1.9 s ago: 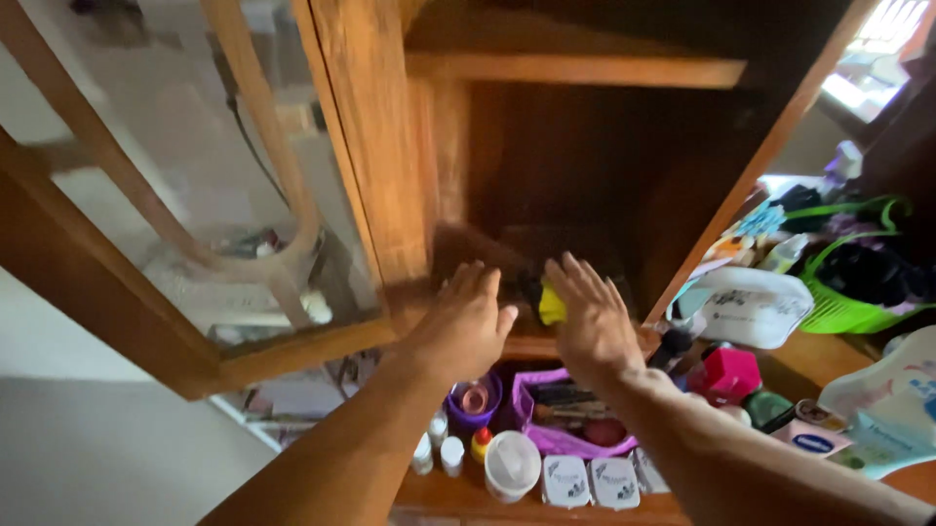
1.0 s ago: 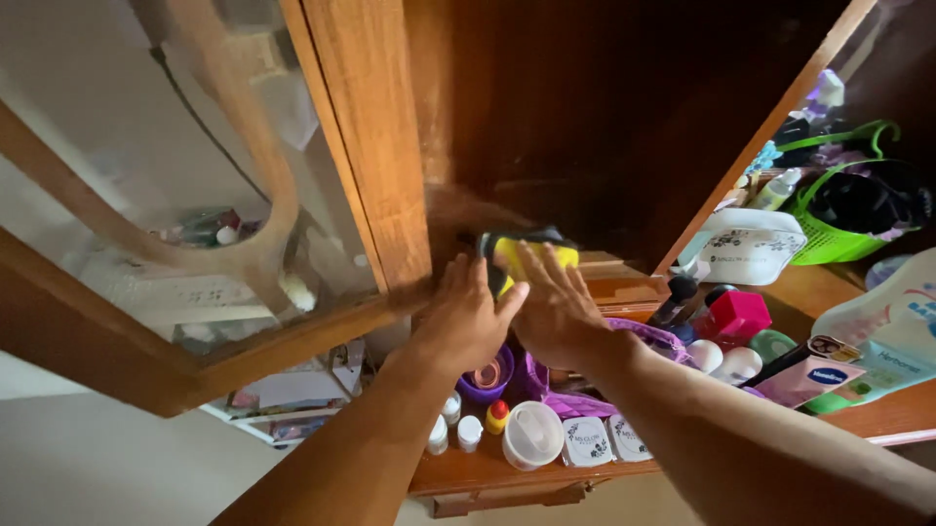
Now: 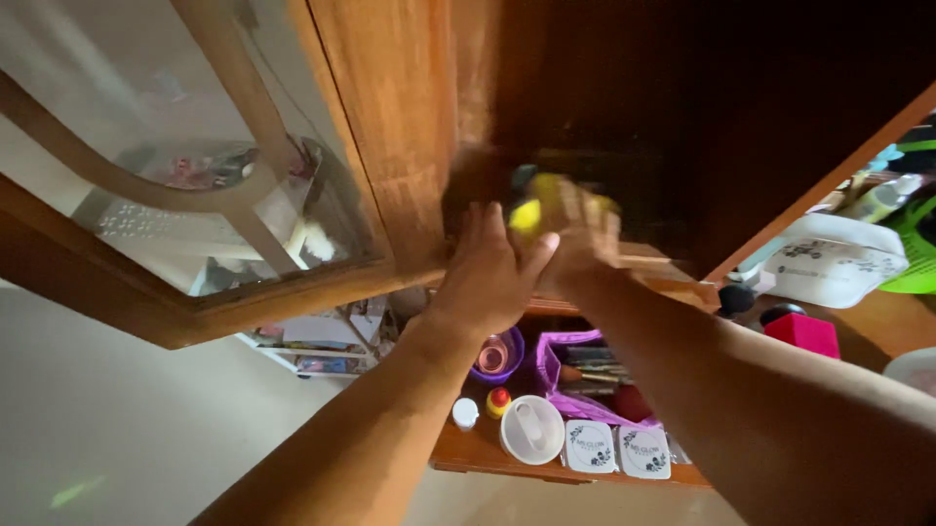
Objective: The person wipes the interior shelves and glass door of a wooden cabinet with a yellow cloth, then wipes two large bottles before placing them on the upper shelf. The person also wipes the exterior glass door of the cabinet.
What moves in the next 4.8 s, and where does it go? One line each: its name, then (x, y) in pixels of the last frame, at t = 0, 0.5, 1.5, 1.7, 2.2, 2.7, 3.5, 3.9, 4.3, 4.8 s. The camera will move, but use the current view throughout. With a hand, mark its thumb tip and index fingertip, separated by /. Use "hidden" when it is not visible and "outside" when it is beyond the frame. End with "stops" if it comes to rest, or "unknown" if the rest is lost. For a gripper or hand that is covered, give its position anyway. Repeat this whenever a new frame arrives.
yellow and black cloth: (556, 207) (560, 195) (524, 194) (511, 193) (523, 183) (528, 171) (537, 191) (553, 192) (587, 179) (600, 180)
left hand: (551, 242)/(489, 207) (543, 231)/(482, 203) (524, 218)/(494, 201) (524, 215)/(479, 200) (519, 216)/(483, 206) (522, 225)/(492, 220) (524, 224)/(476, 210) (527, 224)/(479, 214) (533, 243)/(534, 222) (533, 232)/(516, 227)
right hand: (520, 243)/(556, 188) (535, 218)/(565, 176) (515, 268)/(509, 201) (513, 243)/(502, 213) (522, 233)/(523, 194) (505, 219)/(494, 183) (526, 240)/(520, 219) (531, 245)/(534, 213) (544, 229)/(557, 194) (547, 231)/(561, 205)

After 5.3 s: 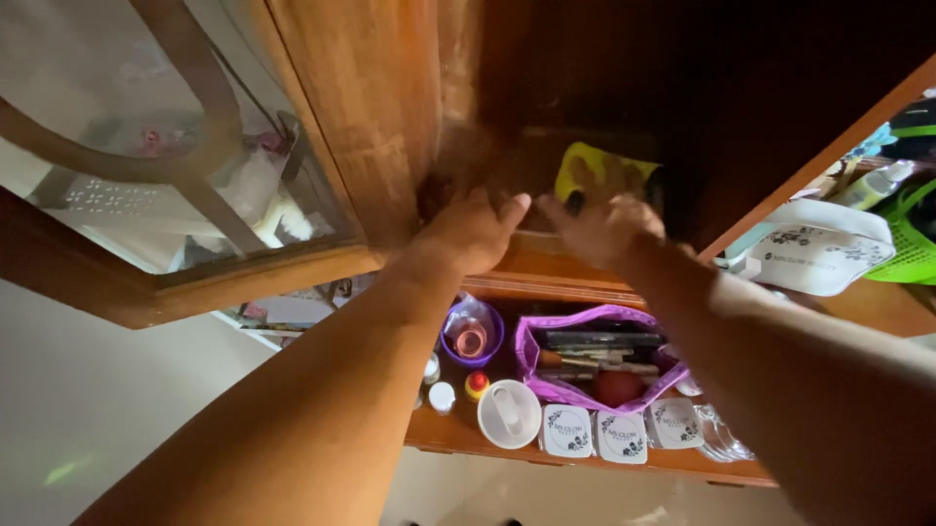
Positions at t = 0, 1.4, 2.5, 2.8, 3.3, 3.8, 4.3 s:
yellow and black cloth: (607, 177) (540, 231) (590, 260) (566, 230) (543, 198) (530, 182) (519, 175)
left hand: (526, 197)/(497, 189) (524, 182)/(494, 170) (539, 227)/(500, 203) (536, 217)/(495, 196) (520, 181)/(485, 166) (520, 179)/(485, 177) (520, 175)/(488, 176)
right hand: (543, 198)/(575, 160) (490, 299)/(488, 260) (566, 311)/(562, 258) (513, 304)/(513, 271) (462, 287)/(464, 226) (522, 227)/(513, 179) (507, 219)/(503, 193)

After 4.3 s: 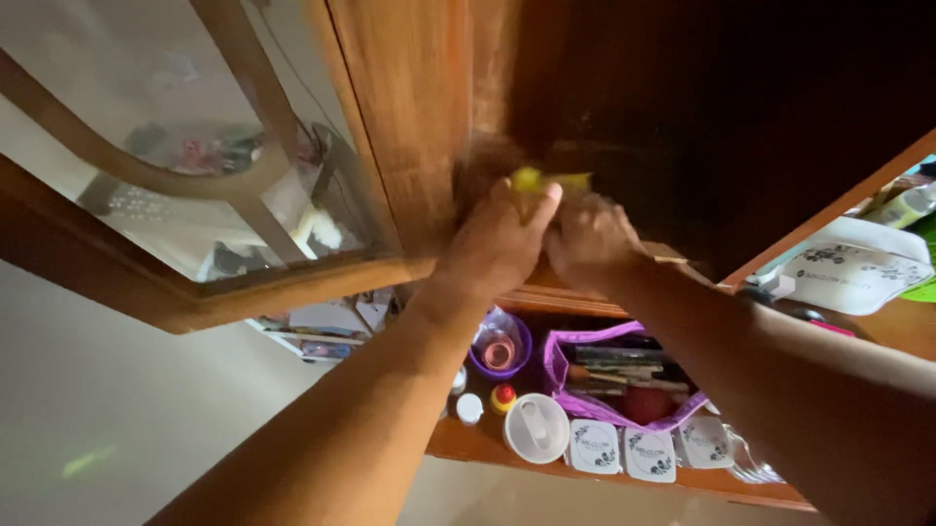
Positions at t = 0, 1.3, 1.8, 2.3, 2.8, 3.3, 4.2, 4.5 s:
yellow and black cloth: (548, 186) (599, 147) (641, 152) (647, 154) (631, 152) (640, 161) (641, 233) (618, 232)
left hand: (556, 187)/(519, 186) (552, 185)/(498, 178) (554, 215)/(525, 195) (554, 237)/(510, 181) stops
right hand: (536, 229)/(530, 203) (573, 187)/(580, 162) (597, 183)/(607, 151) (598, 181)/(604, 163) (593, 177)/(616, 163) (625, 217)/(606, 189) (608, 264)/(623, 214) (584, 277)/(583, 234)

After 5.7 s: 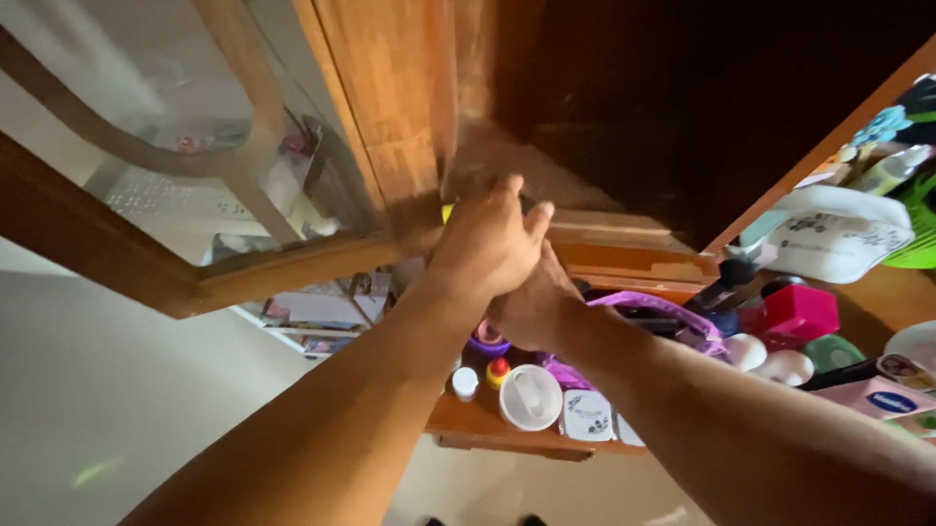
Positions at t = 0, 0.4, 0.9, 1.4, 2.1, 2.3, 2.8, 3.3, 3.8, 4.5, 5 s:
yellow and black cloth: (450, 215) (553, 187) (527, 158) (500, 142) (494, 126) (527, 158) (546, 161) (549, 177) (561, 186) (642, 208) (643, 221)
left hand: (544, 209)/(512, 182) (542, 194)/(502, 168) (552, 189)/(491, 165) (539, 211)/(551, 170) (541, 192)/(522, 153) (536, 167)/(491, 160) (532, 181)/(499, 185) (534, 183)/(509, 192) (542, 185)/(497, 190) (559, 197)/(509, 178) (567, 204)/(519, 180)
right hand: (485, 301)/(476, 270) (486, 240)/(499, 197) (512, 214)/(517, 177) (498, 224)/(491, 187) (496, 174)/(497, 137) (535, 187)/(536, 161) (537, 184)/(550, 167) (547, 201)/(557, 195) (547, 217)/(551, 179) (594, 226)/(609, 188) (609, 245)/(626, 209)

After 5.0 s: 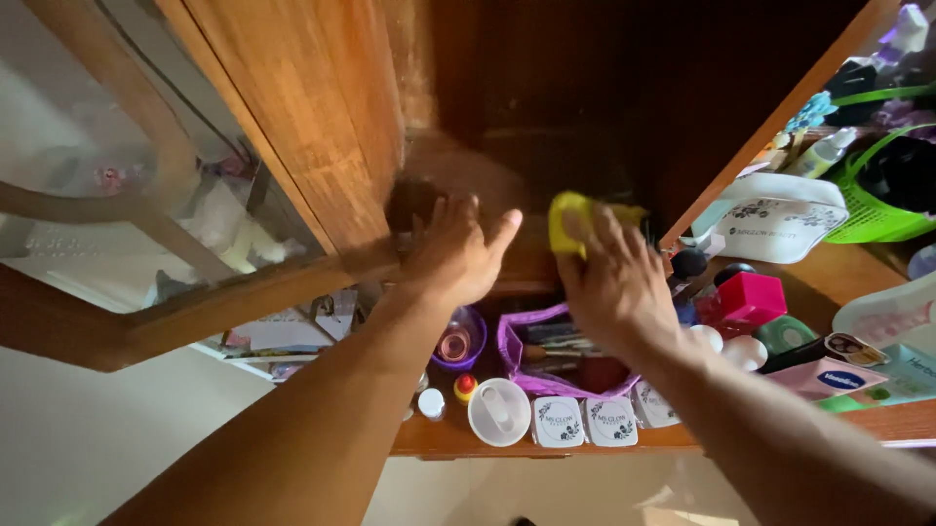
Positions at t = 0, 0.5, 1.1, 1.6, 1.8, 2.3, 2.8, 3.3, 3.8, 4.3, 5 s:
yellow and black cloth: (592, 225) (581, 190) (532, 240) (641, 286) (651, 274) (632, 290) outside outside outside outside outside
left hand: (515, 215)/(468, 192) (484, 204)/(448, 197) (507, 209)/(473, 193) (559, 238)/(540, 238) (598, 251)/(593, 222) (528, 247)/(518, 241) (663, 8)/outside outside (576, 26)/outside outside outside
right hand: (561, 252)/(576, 214) (549, 217)/(571, 194) (505, 303)/(493, 267) (658, 267)/(648, 258) (686, 230)/(661, 250) (719, 197)/(631, 211) outside outside outside outside outside

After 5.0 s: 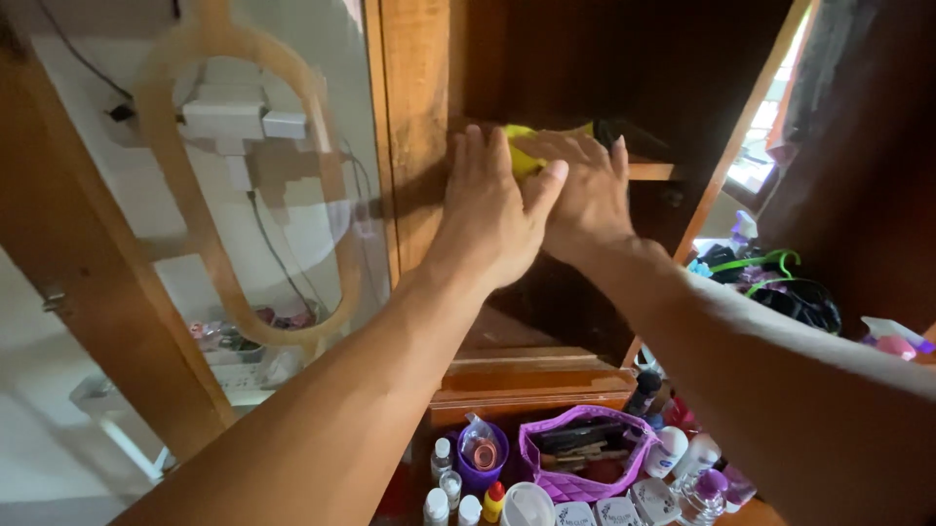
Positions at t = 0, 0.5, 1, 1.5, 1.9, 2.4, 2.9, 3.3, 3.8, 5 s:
yellow and black cloth: (544, 146) (531, 149) (546, 146) (653, 212) (768, 350) outside outside (926, 421) (892, 428) outside
large white bottle with pink cap: (889, 349) (889, 349) (889, 349) (889, 349) (889, 349) (889, 349) (889, 349) (889, 349) (878, 376) outside
left hand: (557, 165)/(488, 126) (547, 159)/(471, 128) (549, 155)/(483, 137) (659, 279)/(620, 237) (751, 367)/(738, 334) (923, 384)/(897, 348) (901, 370)/(867, 339) (860, 368)/(823, 337) (858, 364)/(807, 333) (932, 307)/(853, 255)
right hand: (508, 188)/(509, 133) (523, 203)/(495, 150) (547, 188)/(529, 142) (671, 265)/(644, 216) (777, 347)/(762, 322) outside outside (933, 412)/(933, 388) (881, 411)/(894, 387) (922, 329)/(932, 294)

